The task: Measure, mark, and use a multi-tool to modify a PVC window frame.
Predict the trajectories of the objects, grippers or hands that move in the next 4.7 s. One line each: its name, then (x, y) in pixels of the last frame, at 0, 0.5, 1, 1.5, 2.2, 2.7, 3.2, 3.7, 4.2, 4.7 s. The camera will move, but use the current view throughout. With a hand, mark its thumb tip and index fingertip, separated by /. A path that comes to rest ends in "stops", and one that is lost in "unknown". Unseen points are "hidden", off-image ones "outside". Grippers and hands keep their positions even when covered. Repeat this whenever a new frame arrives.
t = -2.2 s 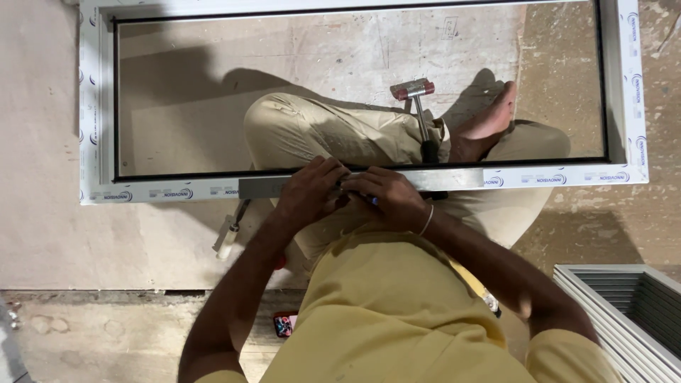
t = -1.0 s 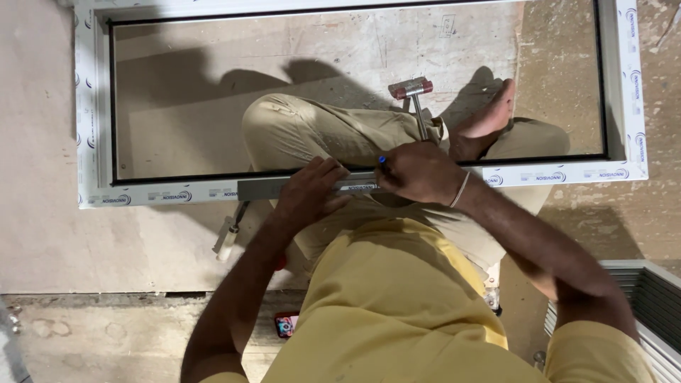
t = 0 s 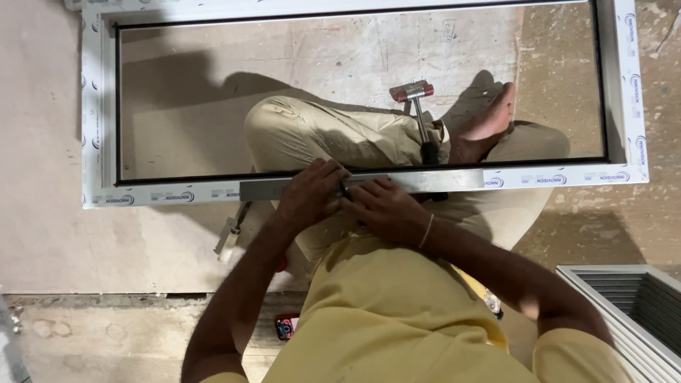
slotted metal template strip: (362, 185) (361, 187) (326, 165) (178, 290) (206, 341) (209, 337) (237, 343) outside outside hidden
blue and black marker pen: (346, 190) (438, 181) (536, 149) (504, 138) (473, 136) (424, 159) (360, 189) (359, 204) (380, 200) (412, 215)
blue pen cap: hidden hidden hidden (282, 240) (282, 240) (282, 240) (282, 240) (294, 232) (318, 218) (355, 213)
left hand: (338, 204)/(346, 174) (348, 203)/(345, 178) (316, 189)/(294, 171) (204, 274)/(205, 287) (219, 317)/(228, 339) (216, 317)/(230, 330) (234, 328)/(231, 339) (248, 291)/(246, 291) (317, 231)/(320, 218) (363, 227)/(366, 211)
right hand: (360, 226)/(345, 202) (425, 182)/(416, 164) (523, 163)/(523, 139) (490, 128)/(497, 115) (478, 110)/(467, 92) (445, 116)/(438, 105) (390, 143)/(390, 138) (371, 188)/(372, 171) (381, 199)/(374, 192) (387, 219)/(387, 208)

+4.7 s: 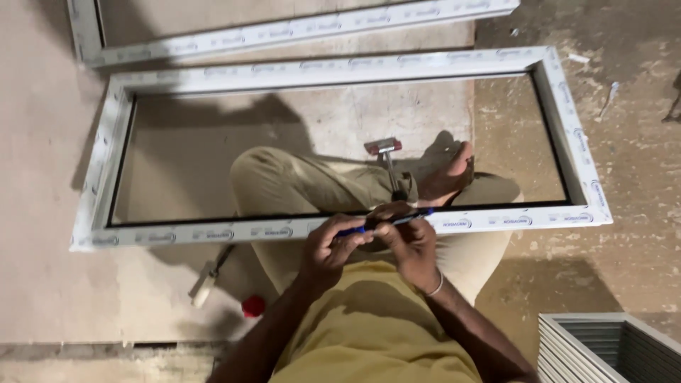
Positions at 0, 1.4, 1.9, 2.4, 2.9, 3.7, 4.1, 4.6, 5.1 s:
white PVC window frame: (338, 147) (355, 153) (346, 148) (312, 143) (308, 116) (281, 6) stops
white PVC window frame: (282, 9) (282, 9) (282, 9) (282, 9) (282, 9) (282, 9) outside outside outside
blue and black marker pen: (402, 218) (230, 319) (215, 302) (217, 314) (218, 326) stops
blue pen cap: (351, 231) hidden (213, 324) (212, 334) (211, 345) stops
left hand: (358, 237)/(361, 223) (222, 314)/(212, 317) (214, 274)/(207, 277) (280, 233)/(255, 207) (278, 209)/(255, 185) (286, 58)/(273, 42) outside outside outside
right hand: (381, 226)/(381, 218) (373, 241)/(374, 233) (380, 243)/(385, 238) (493, 225)/(500, 217) (424, 191)/(439, 163) (369, 146)/(380, 124) (361, 156)/(371, 142) (357, 164)/(369, 148) (355, 168)/(370, 151)

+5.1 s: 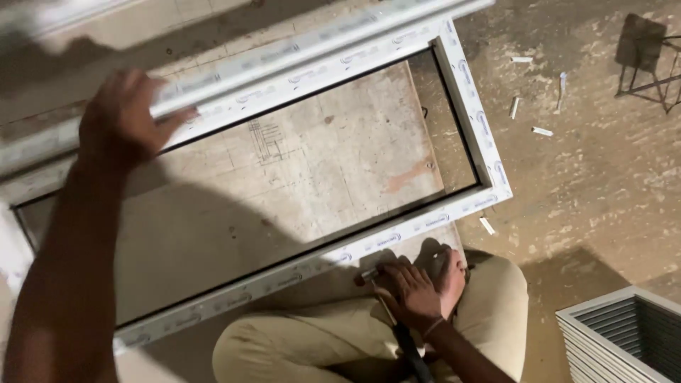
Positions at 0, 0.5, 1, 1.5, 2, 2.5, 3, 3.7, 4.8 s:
white PVC window frame: (191, 27) (242, 278) (294, 342) (295, 348) stops
red-faced mallet with black grip: (395, 322) (395, 322) (395, 322) (403, 305) outside outside outside hidden outside
left hand: (194, 115)/(163, 88) (303, 353)/(269, 326) outside (436, 346)/(430, 353) outside outside outside outside outside
right hand: (378, 291)/(386, 265) (391, 320)/(391, 307) outside (529, 371)/(525, 377) (577, 356)/(573, 354) (570, 312)/(572, 318) (568, 324)/(569, 320) (556, 379)/(571, 375) unknown

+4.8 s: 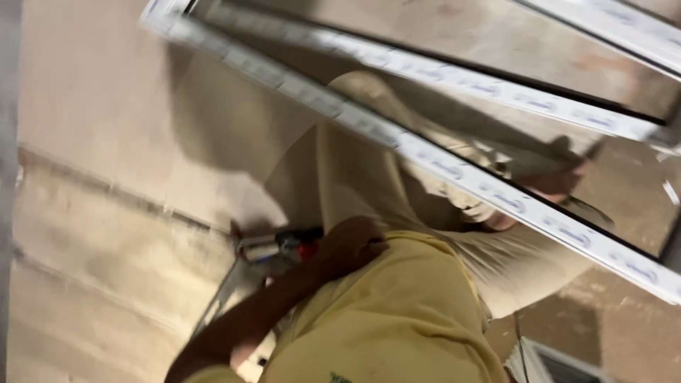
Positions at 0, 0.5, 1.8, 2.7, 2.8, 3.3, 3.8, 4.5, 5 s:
white PVC window frame: (468, 85) (468, 85) (468, 85) (468, 85) (468, 85) (468, 85) (432, 94) (442, 129) (449, 152)
orange and black oscillating multi-tool: hidden (551, 308) (503, 298) (519, 297) (523, 295) (526, 311) (542, 367) outside outside
left hand: (382, 245)/(378, 237) (269, 217)/(272, 212) (280, 261)/(273, 264) (301, 213)/(300, 206) (331, 217)/(323, 205) (333, 217)/(327, 207) (467, 239)/(489, 205) (432, 267)/(431, 260) (422, 276)/(437, 266)

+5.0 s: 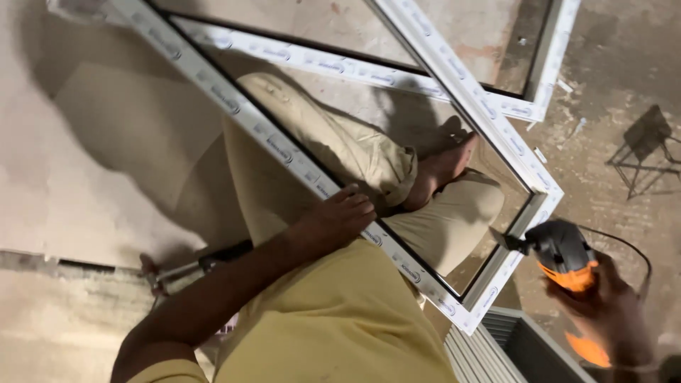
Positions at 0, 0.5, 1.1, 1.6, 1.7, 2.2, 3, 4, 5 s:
white PVC window frame: (346, 112) (330, 106) (340, 104) stops
orange and black oscillating multi-tool: (572, 282) (393, 183) (383, 184) (383, 183) (383, 183) (382, 183) (383, 183) (381, 182) (378, 181)
left hand: (357, 229)/(366, 216) (397, 228)/(399, 193) (390, 217)/(390, 183) (391, 216)/(395, 201) (391, 216)/(396, 201) (391, 217)/(395, 198) (393, 218)/(394, 195) (387, 216)/(395, 192) (388, 216)/(392, 190)
right hand: (545, 288)/(573, 256) (379, 198)/(387, 159) (369, 195)/(377, 148) (369, 196)/(376, 148) (368, 196)/(377, 148) stops

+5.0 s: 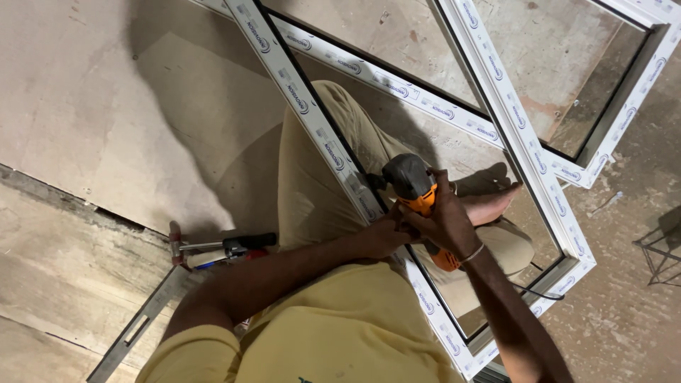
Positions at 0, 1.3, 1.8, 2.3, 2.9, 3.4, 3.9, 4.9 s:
orange and black oscillating multi-tool: (419, 204) (417, 201) (416, 200) (414, 196) (412, 193) (410, 192) stops
left hand: (415, 238)/(424, 213) (419, 237)/(417, 205) (419, 236)/(420, 200) (417, 236)/(417, 197) (417, 234)/(416, 200) (419, 234)/(417, 203) (419, 231)/(420, 206) (400, 190)/(409, 183)
right hand: (403, 212)/(428, 171) (399, 208)/(427, 169) (398, 205)/(424, 167) (396, 202)/(423, 163) (395, 200)/(422, 159) stops

